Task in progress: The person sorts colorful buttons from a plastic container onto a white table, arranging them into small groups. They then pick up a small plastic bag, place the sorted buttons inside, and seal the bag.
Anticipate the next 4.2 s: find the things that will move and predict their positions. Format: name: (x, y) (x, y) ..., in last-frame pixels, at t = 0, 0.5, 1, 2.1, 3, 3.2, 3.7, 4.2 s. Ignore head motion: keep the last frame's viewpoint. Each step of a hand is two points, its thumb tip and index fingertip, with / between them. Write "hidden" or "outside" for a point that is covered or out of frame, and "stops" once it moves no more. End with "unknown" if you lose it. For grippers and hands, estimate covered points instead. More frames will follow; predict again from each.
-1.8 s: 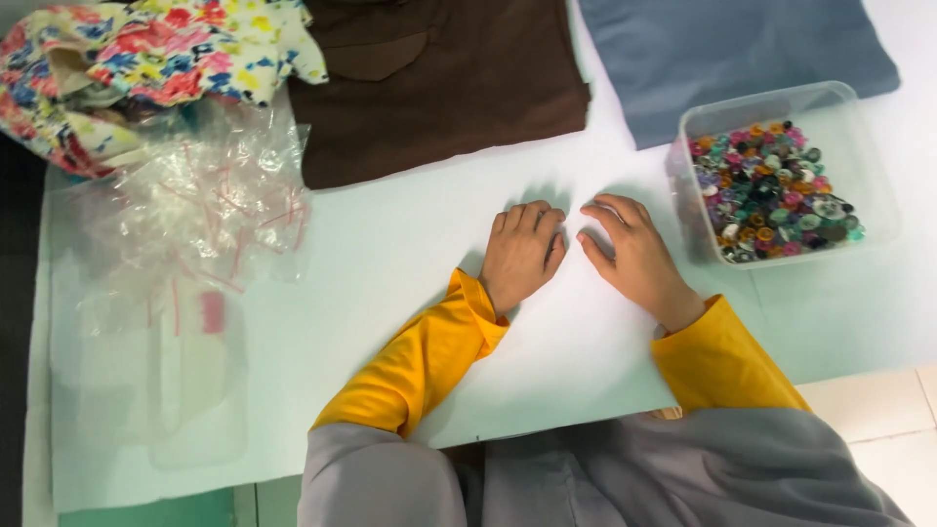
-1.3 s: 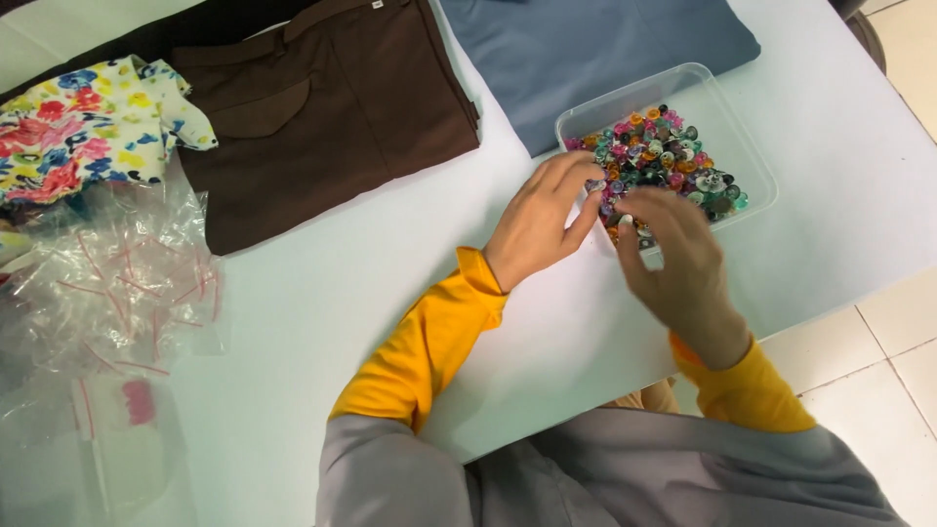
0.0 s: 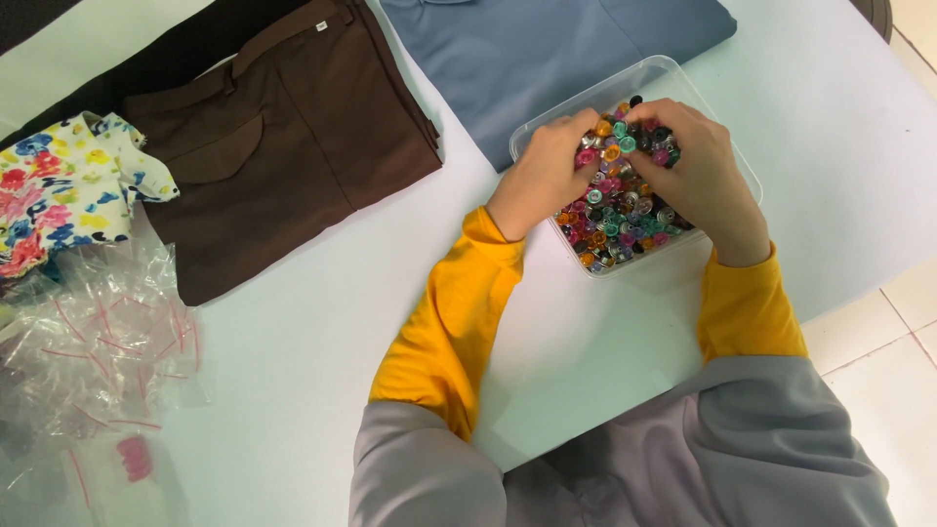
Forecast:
left hand: (593, 161)/(599, 132) (600, 133)/(611, 129) (611, 115)/(630, 96) (597, 202)/(598, 143) (586, 150)/(624, 109) (595, 161)/(618, 141) (578, 171)/(581, 164) (594, 171)/(589, 174)
right hand: (632, 154)/(627, 118) (638, 134)/(624, 117) (635, 135)/(622, 108) (622, 187)/(621, 137) (614, 172)/(610, 164) (609, 195)/(593, 186) (619, 160)/(608, 150) (634, 145)/(624, 143)

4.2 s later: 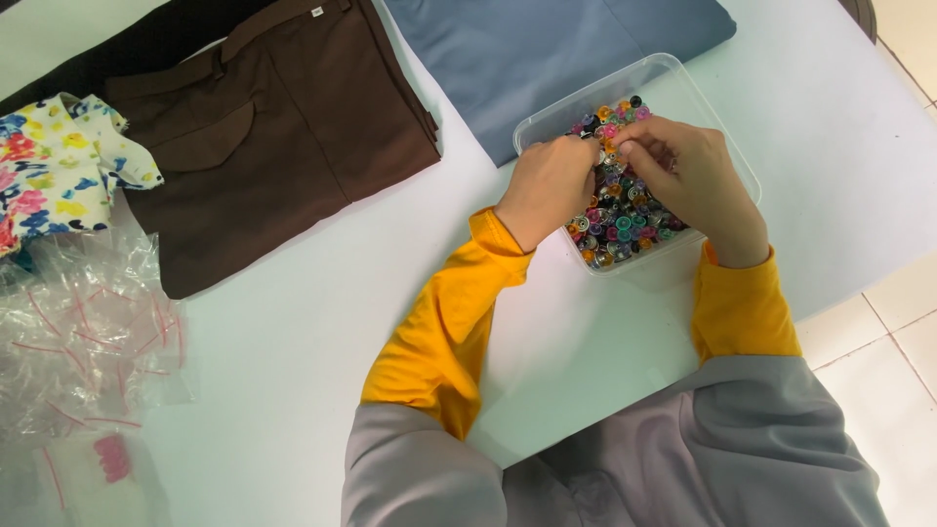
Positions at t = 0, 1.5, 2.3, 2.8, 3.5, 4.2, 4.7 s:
left hand: (587, 173)/(582, 176) (391, 230)/(392, 220) (387, 231)/(385, 216) (387, 239)/(385, 227) (388, 239)/(385, 224) (423, 254)/(423, 233) (610, 219)/(604, 184)
right hand: (629, 149)/(619, 146) (423, 216)/(413, 205) (425, 213)/(413, 205) (427, 213)/(415, 207) (427, 215)/(412, 207) (443, 253)/(424, 240) (624, 227)/(610, 131)

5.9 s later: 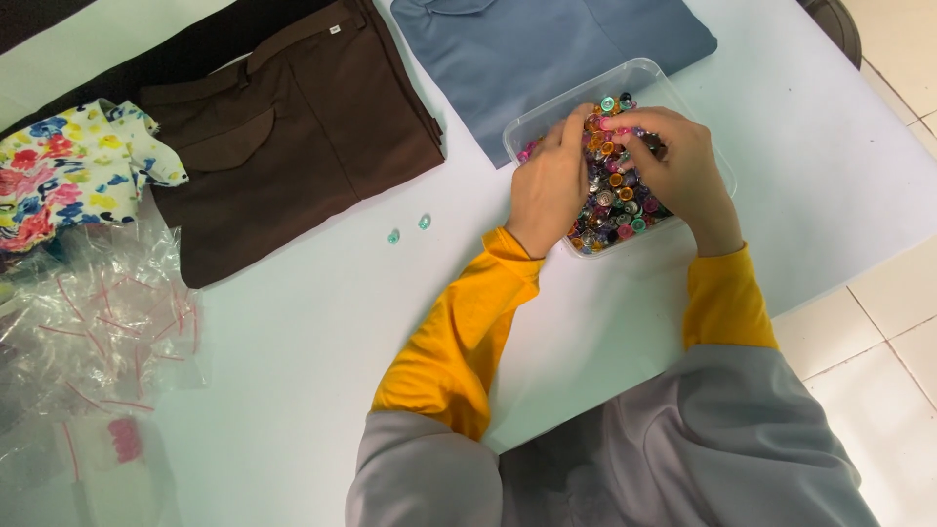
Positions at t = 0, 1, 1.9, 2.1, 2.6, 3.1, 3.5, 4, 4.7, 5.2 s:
translucent teal button: hidden hidden hidden (642, 107) (447, 281) (368, 275) (378, 270) (367, 270) (361, 272) (359, 272)
left hand: (573, 159)/(585, 107) (578, 153)/(587, 115) (579, 147)/(586, 127) (575, 143)/(570, 135) (449, 260)/(448, 248) (341, 301)/(341, 289) (334, 299)/(331, 286) stops
right hand: (625, 135)/(604, 121) (621, 137)/(612, 123) (617, 121)/(612, 112) (634, 106)/(641, 102) (441, 285)/(442, 278) (362, 279)/(355, 273) (374, 276)/(368, 270) (362, 274)/(358, 270) (362, 279)/(356, 268) (399, 258)/(389, 249)

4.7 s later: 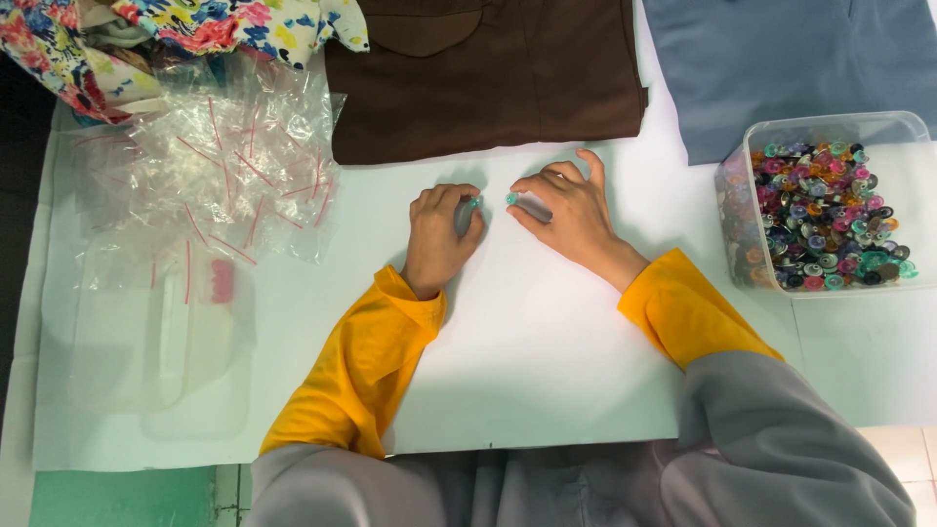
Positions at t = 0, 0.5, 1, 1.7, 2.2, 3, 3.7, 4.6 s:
translucent teal button: (595, 174) (595, 174) (595, 174) (601, 190) (606, 194) (623, 184) stops
translucent teal button: (476, 202) (476, 201) hidden hidden hidden (496, 194) stops
left hand: (476, 214)/(478, 197) (472, 213)/(476, 197) (497, 217)/(488, 187) (509, 208)/(505, 196) (514, 214)/(510, 184) (773, 257)/(827, 177) (809, 211)/(834, 176) (832, 188)/(873, 133)
right hand: (514, 204)/(517, 191) (556, 198)/(554, 186) (572, 200)/(572, 182) (603, 199)/(598, 186) (611, 208)/(609, 186) (817, 252)/(859, 158) (856, 208)/(872, 169) (897, 204)/(896, 185)

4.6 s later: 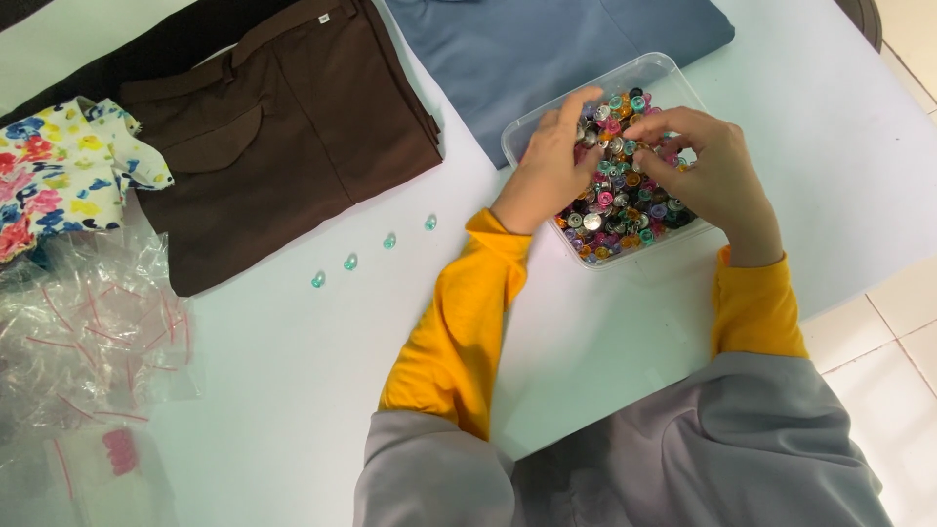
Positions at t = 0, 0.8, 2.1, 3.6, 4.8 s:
translucent teal button: hidden (622, 153) hidden (447, 214) (448, 210)
left hand: (597, 153)/(602, 93) (604, 171)/(604, 166) (390, 253)/(392, 245) (395, 242)/(387, 239) (490, 272)/(493, 252)
right hand: (640, 153)/(627, 139) (624, 159)/(625, 150) (434, 231)/(434, 223) (442, 225)/(435, 211) (526, 207)/(503, 205)

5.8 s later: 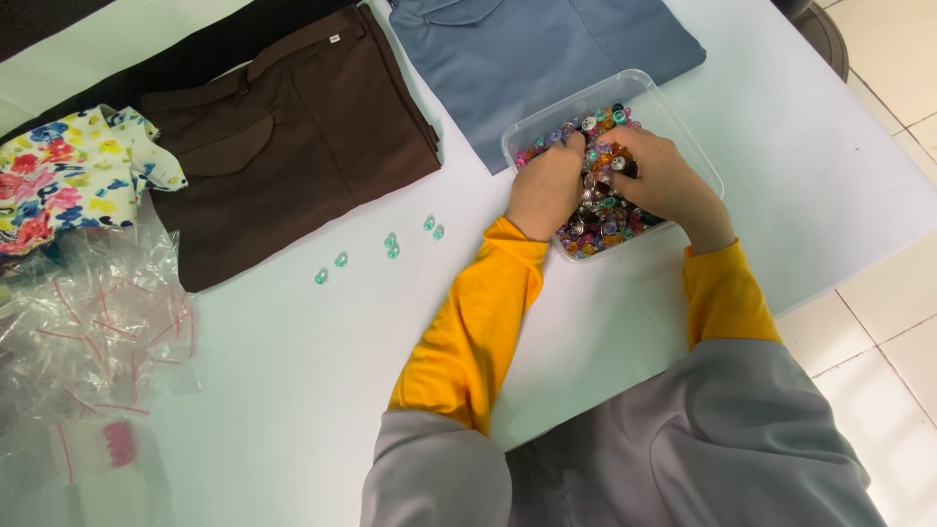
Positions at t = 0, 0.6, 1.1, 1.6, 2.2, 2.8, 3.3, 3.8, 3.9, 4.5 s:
translucent teal button: hidden hidden hidden hidden hidden (591, 158) (558, 168) (354, 299) (327, 303) (321, 291)
translucent teal button: hidden hidden hidden hidden hidden hidden (596, 148) (386, 277) (367, 291) (350, 276)
left hand: (570, 172)/(571, 155) (567, 149)/(582, 125) (596, 184)/(605, 161) (599, 186)/(594, 179) (594, 166)/(594, 156) (592, 171)/(591, 154) (565, 172)/(566, 154) (361, 305)/(358, 295) (333, 308)/(329, 298) (324, 301)/(317, 286)
right hand: (603, 174)/(599, 144) (641, 139)/(620, 129) (638, 128)/(617, 119) (635, 158)/(614, 152) (619, 158)/(604, 151) (619, 149)/(608, 148) (601, 151)/(584, 141) (390, 279)/(376, 280) (371, 293)/(359, 290) (354, 277)/(343, 273)

